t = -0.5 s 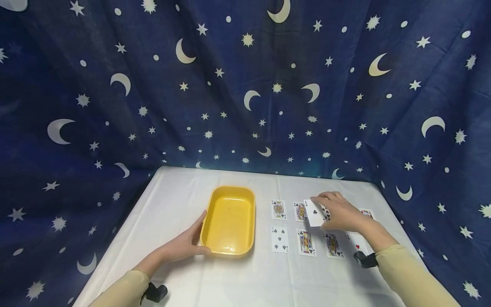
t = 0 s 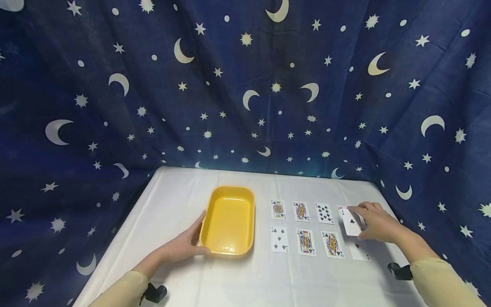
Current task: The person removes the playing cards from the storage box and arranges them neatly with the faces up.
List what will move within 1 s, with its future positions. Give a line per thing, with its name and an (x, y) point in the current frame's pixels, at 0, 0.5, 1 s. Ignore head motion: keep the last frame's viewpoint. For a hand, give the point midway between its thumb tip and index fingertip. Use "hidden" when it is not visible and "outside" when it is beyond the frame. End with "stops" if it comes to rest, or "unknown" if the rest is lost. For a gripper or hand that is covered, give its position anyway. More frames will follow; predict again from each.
ace of clubs playing card: (351, 222) (373, 237) (380, 245)
right hand: (356, 225) (379, 241) (387, 251)

